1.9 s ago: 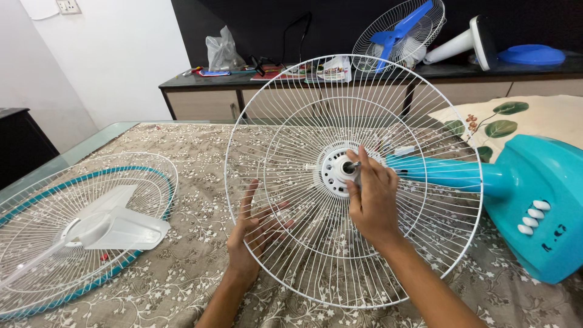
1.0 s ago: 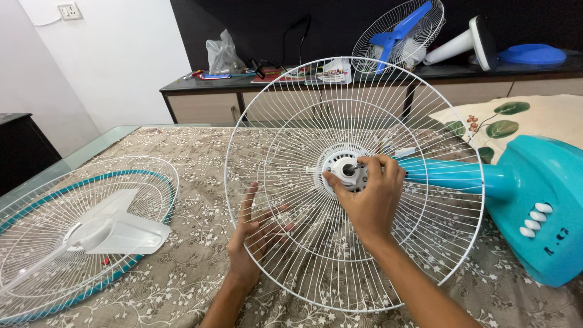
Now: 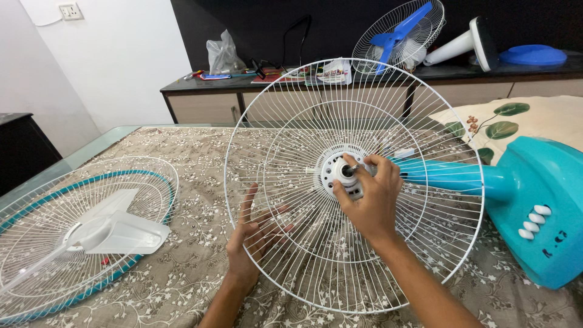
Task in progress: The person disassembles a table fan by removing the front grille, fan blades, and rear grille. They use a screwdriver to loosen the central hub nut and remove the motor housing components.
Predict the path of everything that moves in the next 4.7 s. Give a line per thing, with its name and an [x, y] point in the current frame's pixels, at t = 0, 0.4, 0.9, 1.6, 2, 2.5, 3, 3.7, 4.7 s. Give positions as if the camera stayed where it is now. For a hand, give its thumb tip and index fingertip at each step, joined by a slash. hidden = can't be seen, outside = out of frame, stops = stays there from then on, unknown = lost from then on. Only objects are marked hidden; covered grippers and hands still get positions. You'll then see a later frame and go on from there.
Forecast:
right hand: [334, 185]/[347, 161] [339, 185]/[369, 147] [354, 184]/[351, 141] [324, 180]/[356, 163] [330, 177]/[353, 162] [340, 187]/[346, 160] [348, 189]/[348, 152] [327, 177]/[359, 163] [344, 189]/[344, 161]

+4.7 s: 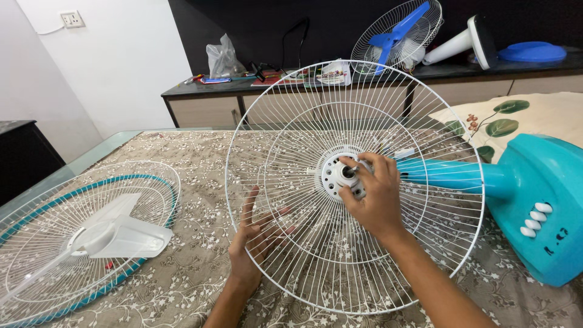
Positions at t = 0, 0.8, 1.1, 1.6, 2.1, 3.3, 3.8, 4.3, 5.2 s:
right hand: [343, 189]/[343, 162] [353, 177]/[348, 151] [329, 185]/[358, 162] [338, 187]/[349, 161] [354, 182]/[361, 154] [344, 190]/[361, 156] [356, 180]/[366, 153] [350, 181]/[366, 157] [342, 188]/[349, 162]

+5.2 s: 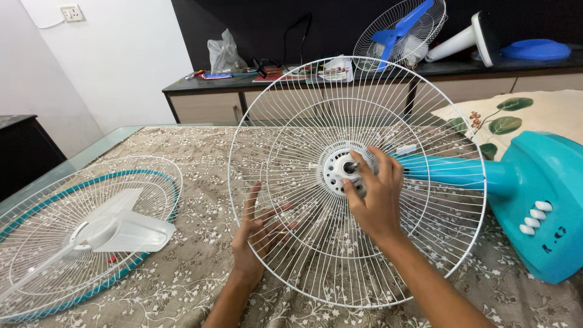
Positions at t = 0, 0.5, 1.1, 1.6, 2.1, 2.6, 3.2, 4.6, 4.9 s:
right hand: [345, 184]/[352, 158] [331, 182]/[363, 161] [347, 183]/[352, 158] [346, 181]/[364, 149] [328, 179]/[361, 159] [337, 179]/[352, 155] [349, 188]/[357, 154] [357, 175]/[362, 158] [329, 185]/[364, 168]

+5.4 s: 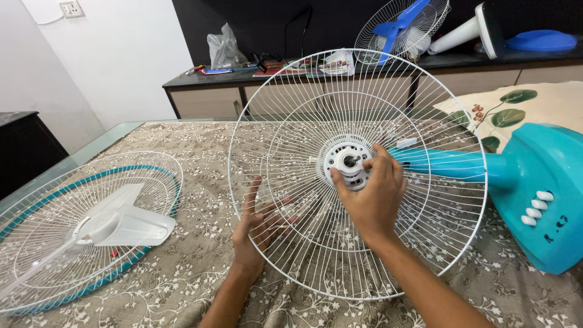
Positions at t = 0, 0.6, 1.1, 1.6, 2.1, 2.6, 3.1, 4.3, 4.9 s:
right hand: [332, 174]/[369, 155] [349, 179]/[362, 153] [350, 175]/[370, 152] [337, 174]/[370, 152] [355, 174]/[364, 154] [352, 173]/[364, 158] [341, 177]/[365, 153] [357, 174]/[366, 162] [336, 175]/[361, 156]

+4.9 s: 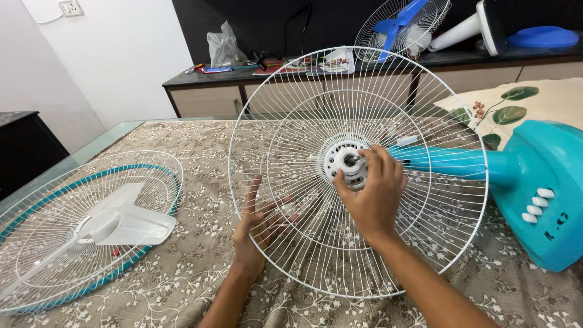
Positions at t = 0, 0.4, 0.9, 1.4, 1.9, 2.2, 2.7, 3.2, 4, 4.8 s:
left hand: [257, 207]/[255, 177] [258, 208]/[254, 176] [258, 208]/[254, 176] [257, 207]/[254, 177] [257, 206]/[254, 178] [256, 206]/[254, 177] [257, 206]/[255, 176] [259, 205]/[256, 173] [257, 201]/[258, 171] [229, 197]/[261, 181]
right hand: [336, 174]/[362, 155] [346, 176]/[352, 151] [334, 176]/[364, 155] [330, 167]/[363, 156] [339, 173]/[354, 149] [343, 177]/[348, 149] [335, 176]/[367, 150] [340, 168]/[365, 149] [353, 172]/[366, 148] [341, 177]/[369, 157]

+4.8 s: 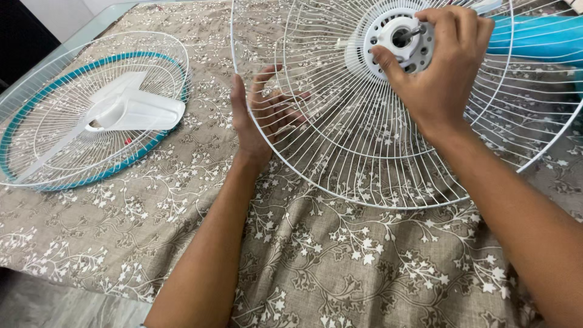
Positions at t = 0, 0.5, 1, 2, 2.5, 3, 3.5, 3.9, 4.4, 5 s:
white plastic lock nut: [402, 37] [401, 46] [402, 43] [403, 45] [405, 46] [399, 53] [398, 63] [404, 71] stops
white wire rear fan grille: [403, 43] [401, 52] [401, 48] [401, 50] [403, 50] [400, 54] [400, 56] stops
left hand: [235, 81]/[274, 69] [229, 84]/[290, 77] [232, 85]/[287, 77] [237, 85]/[291, 77] stops
right hand: [377, 59]/[419, 29] [383, 62]/[420, 38] [384, 58]/[415, 34] [384, 65]/[399, 33] [384, 69]/[421, 44] [383, 71]/[398, 44] [385, 77]/[393, 51] [373, 70]/[408, 61] [382, 68]/[398, 60] [381, 67]/[395, 61]

